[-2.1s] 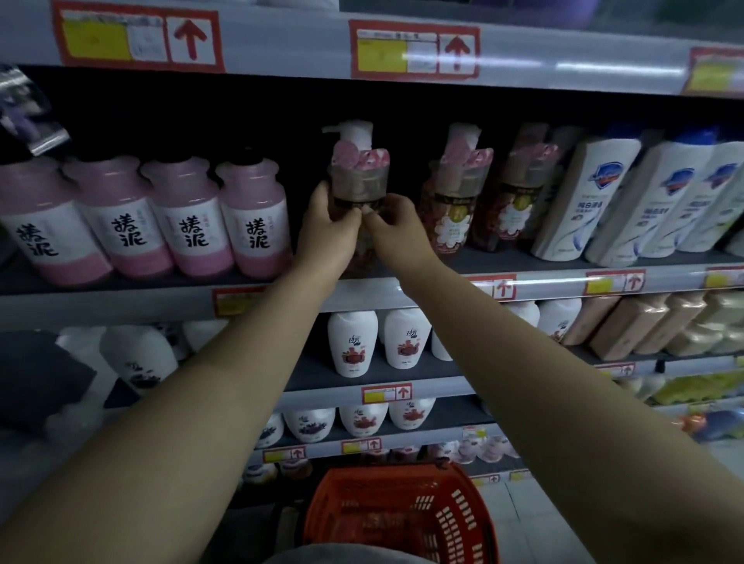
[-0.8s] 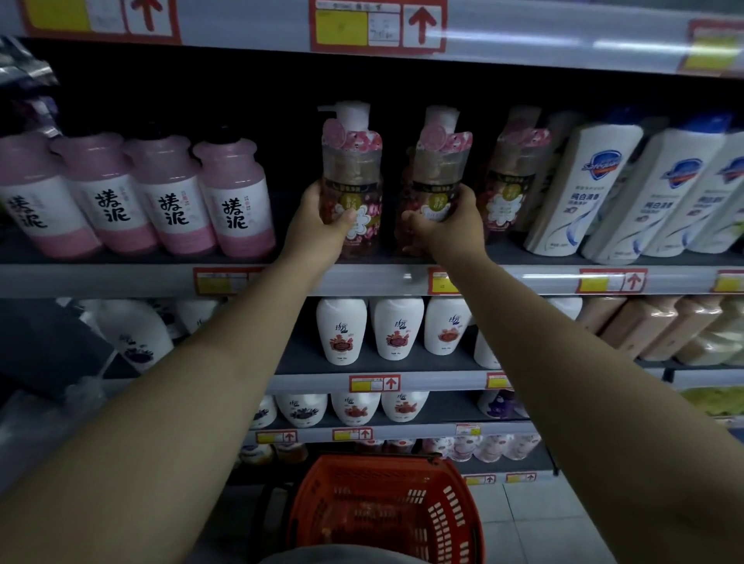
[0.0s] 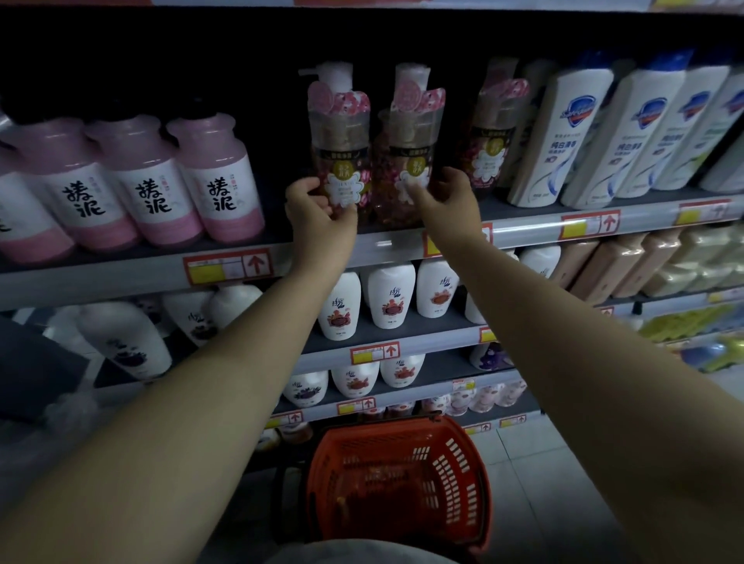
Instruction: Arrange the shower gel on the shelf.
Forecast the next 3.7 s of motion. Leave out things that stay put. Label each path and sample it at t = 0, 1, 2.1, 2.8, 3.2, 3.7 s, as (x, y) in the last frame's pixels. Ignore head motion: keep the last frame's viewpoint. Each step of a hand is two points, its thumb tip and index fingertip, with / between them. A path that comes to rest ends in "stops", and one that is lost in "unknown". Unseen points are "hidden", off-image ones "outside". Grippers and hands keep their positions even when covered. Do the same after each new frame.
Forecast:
clear pink floral pump bottle: (492, 131) (489, 132) (461, 145) (446, 149) stops
left hand: (346, 204)/(318, 182) (483, 188)/(465, 159) (475, 212)/(471, 188) (577, 176)/(555, 159) (558, 188)/(552, 162) (570, 191)/(554, 166)
right hand: (405, 178)/(439, 169) (489, 179)/(498, 154) (478, 204)/(497, 173) (551, 183)/(559, 167) (556, 187)/(559, 171) (600, 183)/(601, 162)

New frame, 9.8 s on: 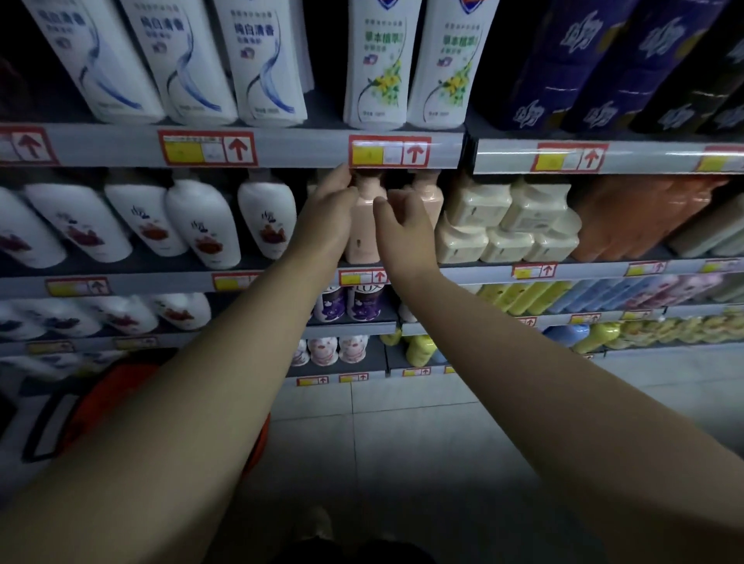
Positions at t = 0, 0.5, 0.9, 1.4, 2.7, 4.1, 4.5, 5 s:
peach pump bottle: (320, 192) (320, 192) (320, 192) (320, 192) (329, 190) (333, 217) stops
right hand: (381, 195)/(384, 192) (377, 232)/(392, 221) (364, 253)/(384, 229) (368, 254)/(388, 231) (320, 239)/(336, 227) (321, 276)/(324, 254) (285, 272)/(290, 254) (276, 256)/(280, 245)

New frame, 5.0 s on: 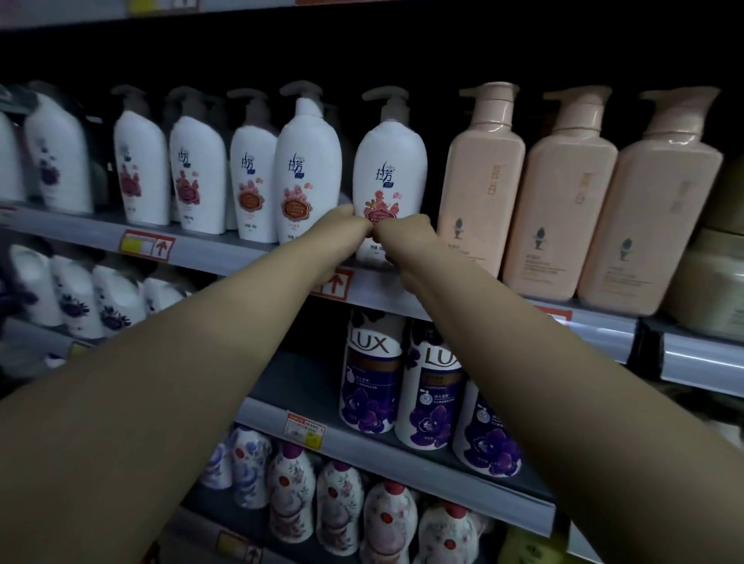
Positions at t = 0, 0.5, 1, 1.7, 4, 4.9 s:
white pump bottle with red rose label: (388, 180) (382, 180) (375, 177) (388, 188) (396, 196) (396, 196)
right hand: (373, 233)/(385, 227) (369, 230)/(382, 223) (359, 233)/(363, 227) (359, 235)/(400, 228) (234, 207)/(248, 208) (212, 223)/(253, 212)

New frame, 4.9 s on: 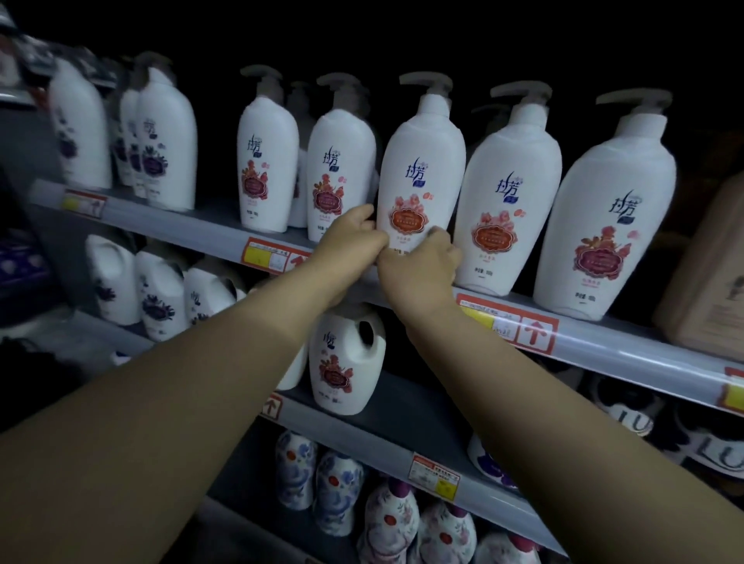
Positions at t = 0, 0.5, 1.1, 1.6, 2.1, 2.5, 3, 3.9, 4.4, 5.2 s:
white pump bottle with red rose label: (339, 169) (339, 169) (339, 163) (350, 168) (355, 168) (352, 166) (358, 166) (365, 184) stops
white pump bottle with red rose label: (267, 159) (267, 159) (267, 159) (267, 159) (267, 159) (267, 159) (267, 159) (265, 149) (276, 158) (287, 162)
left hand: (376, 251)/(394, 229) (391, 240)/(397, 231) (315, 198)/(306, 167) (319, 208)/(320, 184) (312, 221)/(326, 196) (311, 216)/(323, 186) (315, 213)/(327, 196) (241, 176)/(244, 136) (237, 196)/(256, 188) (243, 205)/(265, 194)
right hand: (386, 247)/(422, 233) (380, 242)/(375, 225) (310, 207)/(345, 205) (314, 211)/(350, 207) (321, 225)/(350, 210) (325, 221)/(326, 232) (327, 224)/(335, 220) (246, 195)/(276, 183) (237, 203)/(274, 196) (260, 214)/(283, 202)

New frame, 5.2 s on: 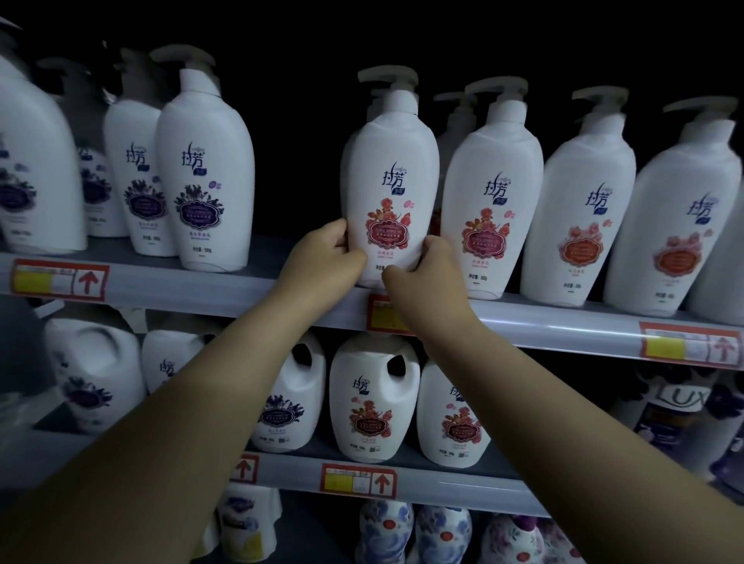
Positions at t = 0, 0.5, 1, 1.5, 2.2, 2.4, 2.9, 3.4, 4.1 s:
white pump bottle with purple flower label: (206, 177) (206, 177) (206, 177) (206, 177) (208, 168) (208, 167) (232, 172) (236, 178) (236, 178)
white pump bottle with purple flower label: (139, 172) (139, 172) (139, 172) (139, 172) (139, 172) (139, 172) (139, 172) (131, 161) (140, 154)
left hand: (355, 253)/(373, 234) (358, 252)/(381, 232) (361, 243)/(387, 213) (342, 212)/(331, 190) (202, 221)/(182, 190) (201, 219)/(192, 197) (202, 224)/(221, 216) (158, 205)/(134, 171) (126, 214)/(146, 191)
right hand: (389, 264)/(404, 243) (401, 266)/(413, 251) (407, 243)/(416, 213) (348, 227)/(328, 220) (200, 220)/(244, 205) (200, 215)/(235, 203) (236, 202)/(259, 204) (136, 209)/(158, 179) (132, 208)/(186, 210)

